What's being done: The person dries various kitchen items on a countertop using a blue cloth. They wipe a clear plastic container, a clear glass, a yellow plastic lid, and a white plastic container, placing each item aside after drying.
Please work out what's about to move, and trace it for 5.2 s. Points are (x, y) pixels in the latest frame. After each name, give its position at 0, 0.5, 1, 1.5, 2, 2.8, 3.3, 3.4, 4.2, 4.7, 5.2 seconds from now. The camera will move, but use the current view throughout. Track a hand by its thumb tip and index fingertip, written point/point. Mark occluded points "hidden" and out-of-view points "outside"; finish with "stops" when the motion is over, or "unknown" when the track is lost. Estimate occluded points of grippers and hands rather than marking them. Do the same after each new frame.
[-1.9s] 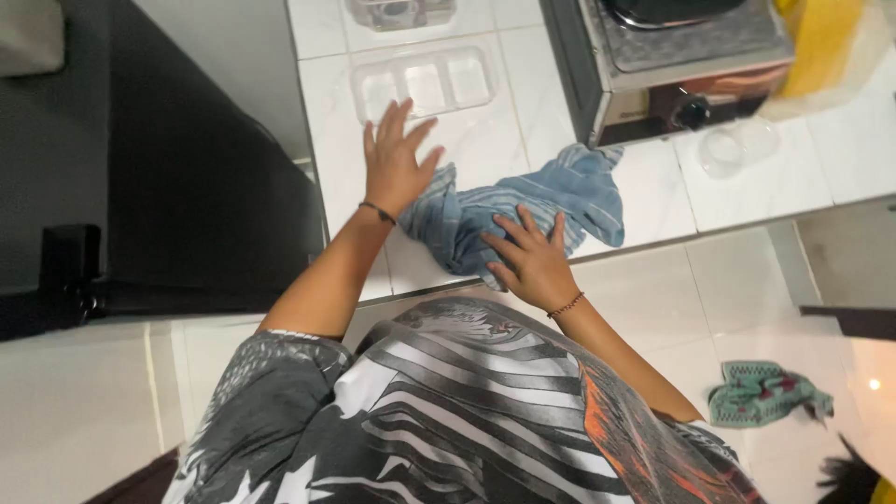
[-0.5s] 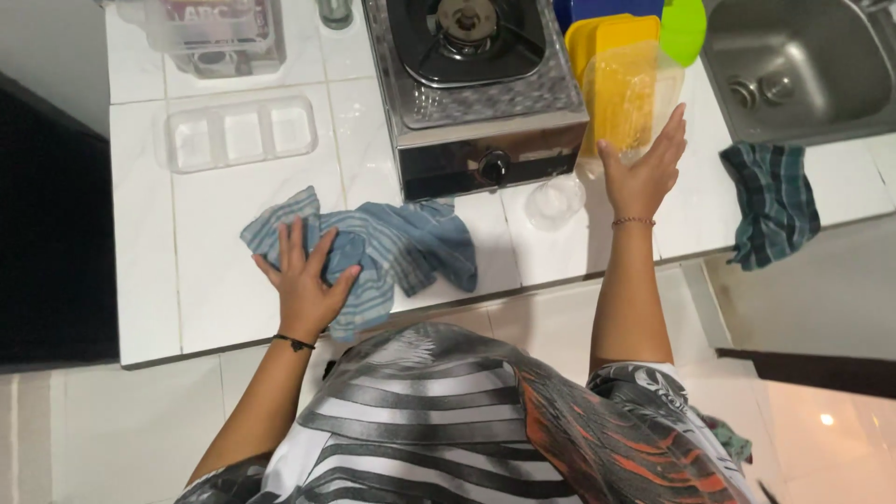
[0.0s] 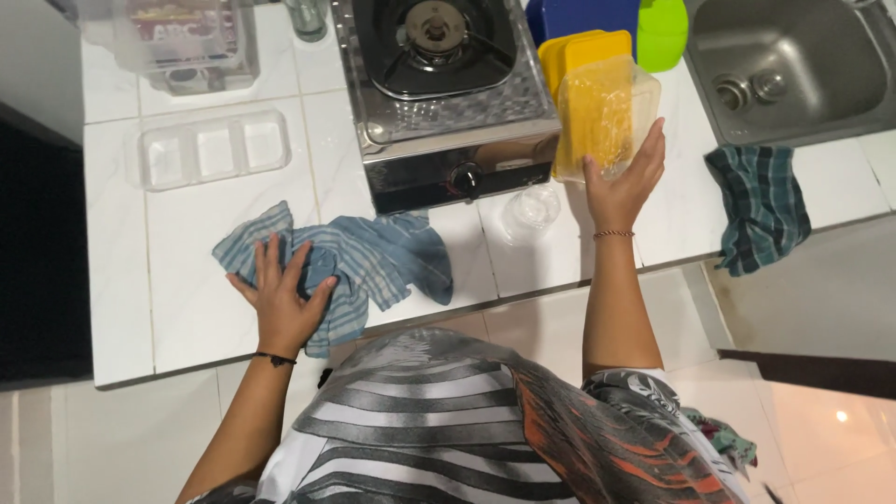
blue striped cloth: (339, 269) (329, 264) (321, 249) (337, 242) (362, 198) (384, 193) (390, 196) (391, 195) (364, 211) (371, 204) (362, 211)
clear rectangular plastic container: (605, 119) (639, 135) (663, 155) (454, 221) (225, 287) (187, 202) (216, 182) (227, 185) (246, 189) stops
left hand: (337, 283)/(310, 248) (330, 279)/(304, 241) (312, 268)/(281, 223) (274, 261)/(209, 185) (197, 300)/(176, 200) (155, 228)/(133, 191) (228, 220)/(186, 177) (244, 224)/(204, 179) (255, 230)/(229, 188) (274, 232)/(225, 184) (276, 243)/(226, 186)
right hand: (585, 161)/(660, 121) (626, 169)/(698, 148) (654, 191)/(727, 176) (558, 225)/(506, 188) (287, 240)/(276, 266) (318, 218)/(314, 200) (375, 183)/(376, 178) (346, 196)/(352, 186) (260, 262)/(265, 233) (278, 232)/(286, 227) (260, 263)/(259, 252)

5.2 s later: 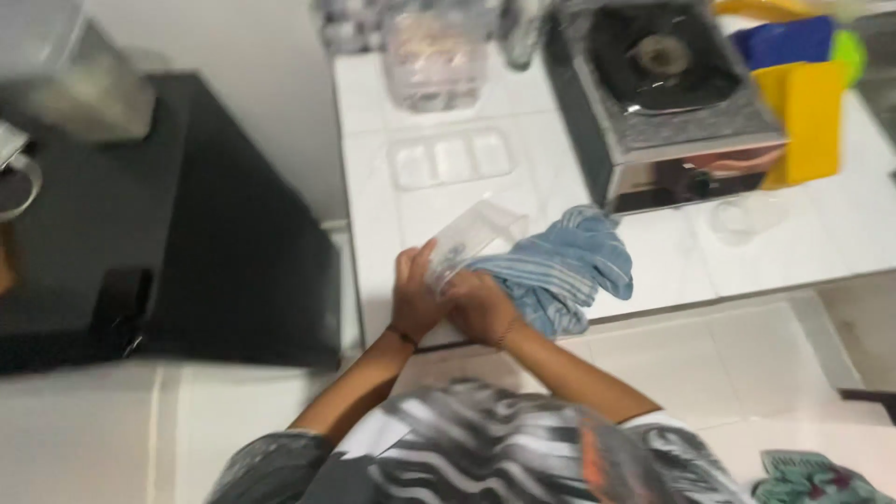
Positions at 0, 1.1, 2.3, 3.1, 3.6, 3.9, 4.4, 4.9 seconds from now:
blue striped cloth: (557, 269) (572, 274) (569, 285) (549, 285) (569, 291) (571, 273) (579, 238) (532, 227)
clear rectangular plastic container: (473, 244) (482, 249) (491, 247) (480, 250) (483, 256) (474, 248) (463, 244) (442, 223)
left hand: (467, 293)/(431, 242) (500, 261)/(471, 199) (493, 271)/(473, 216) (476, 265)/(475, 220) (481, 303)/(442, 248) (486, 258)/(473, 204) (456, 244)/(441, 201) (417, 241)/(377, 212)
right hand: (446, 311)/(445, 301) (472, 293)/(464, 283) (470, 309)/(459, 294) (453, 322)/(444, 303) (466, 302)/(465, 300) (472, 298)/(461, 279) (507, 244)/(501, 239) (478, 194)/(477, 168)

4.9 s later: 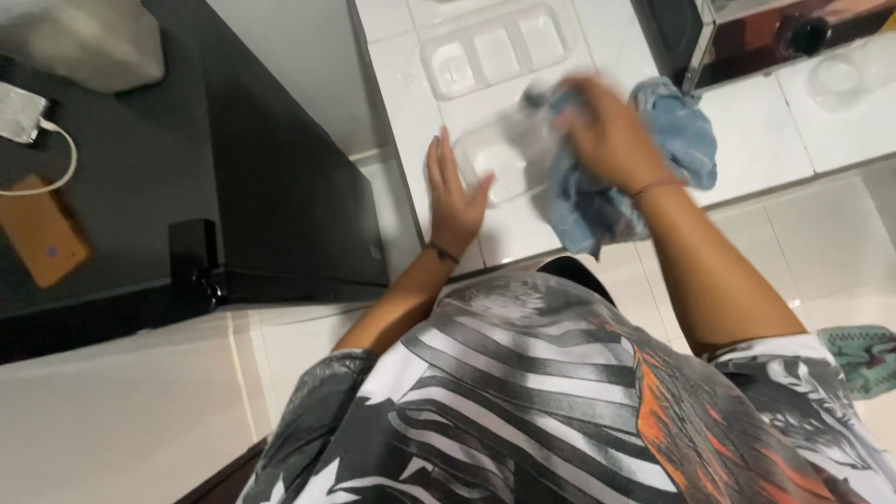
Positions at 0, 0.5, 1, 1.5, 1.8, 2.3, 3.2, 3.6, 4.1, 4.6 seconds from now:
blue striped cloth: (630, 165) (641, 184) (643, 210) (640, 193) (646, 189) (641, 195) (604, 197) (622, 181) (611, 186) (602, 202)
clear rectangular plastic container: (515, 151) (538, 158) (548, 181) (543, 161) (546, 156) (546, 160) (529, 163) (547, 144) (516, 152) (508, 165)
left hand: (484, 171)/(441, 132) (517, 223)/(509, 216) (512, 229)/(504, 223) (515, 218)/(509, 210) (515, 218)/(509, 211) (511, 220)/(511, 209) (514, 211)/(505, 206) (510, 148)/(510, 152) (475, 160)/(485, 159) (473, 166)/(480, 147)
right hand: (565, 119)/(569, 84) (546, 171)/(542, 152) (553, 205)/(546, 198) (534, 195)/(531, 191) (546, 175)/(549, 167) (546, 182)/(545, 179) (574, 145)/(565, 134) (662, 125)/(668, 104) (529, 176)/(542, 130) (555, 154)/(558, 127)

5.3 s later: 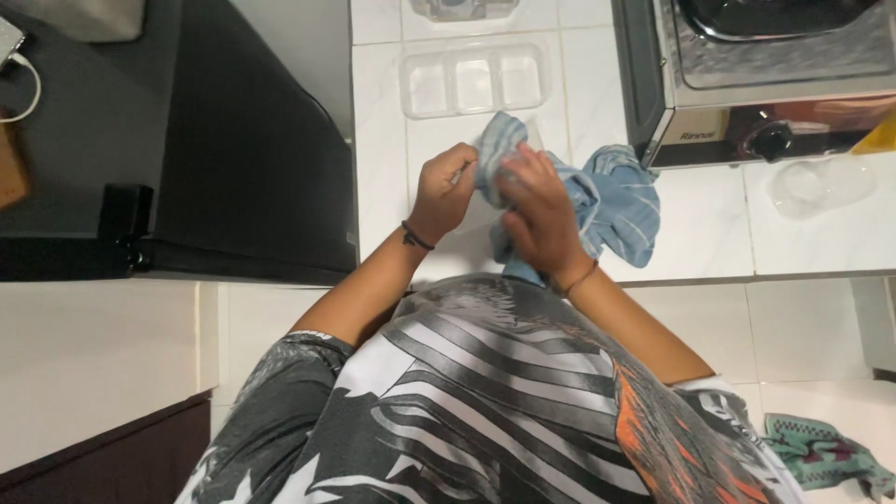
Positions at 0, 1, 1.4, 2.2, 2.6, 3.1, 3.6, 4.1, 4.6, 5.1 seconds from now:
blue striped cloth: (581, 203) (586, 178) (584, 180) (602, 186) (585, 182) (588, 176) (599, 188) (597, 208) (605, 183) (525, 174)
clear rectangular plastic container: (493, 168) (490, 160) (485, 163) (470, 145) (463, 149) (456, 145) (466, 150) (398, 153) (458, 157) (444, 169)
left hand: (479, 163)/(482, 169) (494, 141)/(497, 142) (448, 171)/(460, 173) (404, 141)/(420, 144) (405, 150)/(422, 149) (396, 152)/(415, 149) (398, 160)/(413, 159) (354, 171)/(365, 166) (480, 217)/(482, 198) (469, 219)/(432, 171)
right hand: (503, 215)/(497, 181) (521, 174)/(515, 140) (513, 184)/(500, 149) (559, 154)/(558, 144) (482, 194)/(493, 141) (487, 181)/(506, 123) (523, 175)/(535, 153) (507, 218)/(506, 192) (646, 112)/(645, 100) (449, 184)/(432, 133)

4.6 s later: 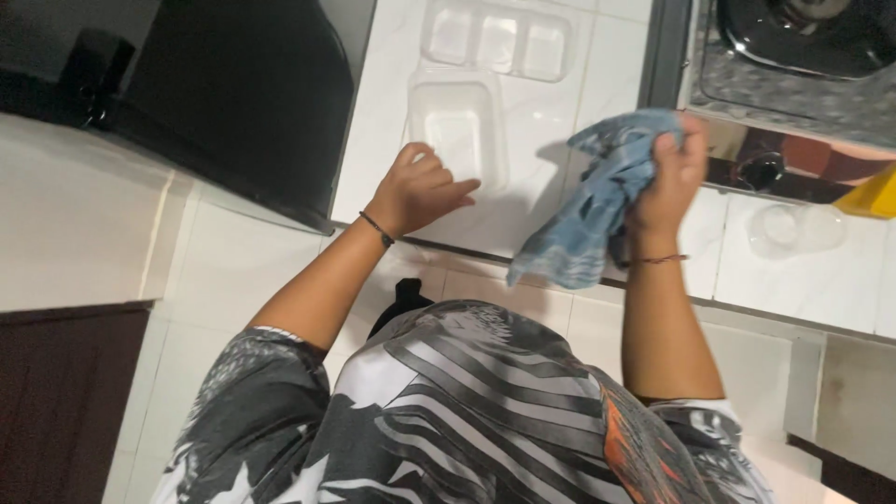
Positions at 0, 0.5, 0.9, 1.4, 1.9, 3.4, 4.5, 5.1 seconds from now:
blue striped cloth: (602, 199) (524, 171) (532, 164) (540, 164) (506, 180) (517, 174) (524, 158) (516, 178)
clear rectangular plastic container: (458, 133) (440, 142) (442, 134) (455, 142) (422, 109) (401, 129) (426, 120) (423, 127)
left hand: (467, 202)/(473, 184) (454, 202)/(426, 141) (450, 208)/(428, 149) (453, 205)/(415, 153) (400, 160)/(394, 163) (409, 133)/(391, 73) (426, 106)/(412, 67) (430, 113)/(413, 75)
right hand: (663, 137)/(665, 123) (442, 161)/(436, 100) (443, 185)/(441, 174) (453, 199)/(449, 187) (415, 182)/(405, 146) (420, 238)/(412, 169) (435, 141)/(426, 133) (426, 158)/(421, 140)

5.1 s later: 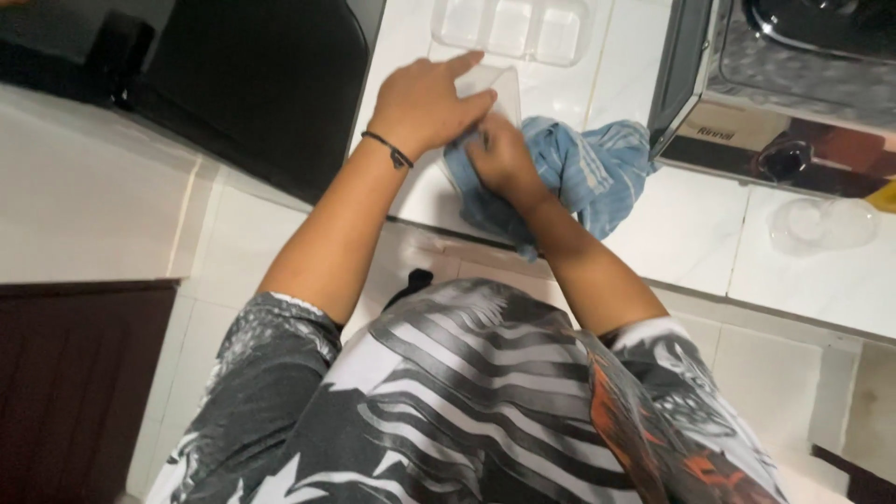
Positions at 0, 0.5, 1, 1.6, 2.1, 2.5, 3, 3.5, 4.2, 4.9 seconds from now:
blue striped cloth: (563, 176) (571, 176) (581, 172) (544, 190) (571, 189) (571, 198) (557, 210) (589, 178) (659, 119) (623, 160)
clear rectangular plastic container: (479, 112) (481, 104) (492, 100) (488, 112) (481, 125) (450, 98) (465, 113) (485, 93) (479, 89) (495, 103)
left hand: (490, 98)/(476, 54) (485, 97)/(472, 48) (499, 101)/(484, 51) (473, 114)/(459, 49) (455, 111)/(439, 53) (388, 110)/(398, 81) (425, 147)/(436, 115) (431, 107)/(452, 69) (426, 64)/(431, 34) (445, 63)/(480, 34)
right hand: (471, 144)/(468, 125) (455, 140)/(456, 113) (457, 124)/(452, 102) (460, 132)/(454, 110) (480, 169)/(474, 145) (583, 129)/(579, 116) (590, 126)/(505, 95) (628, 109)/(597, 87) (758, 60)/(758, 34) (529, 144)/(535, 90)

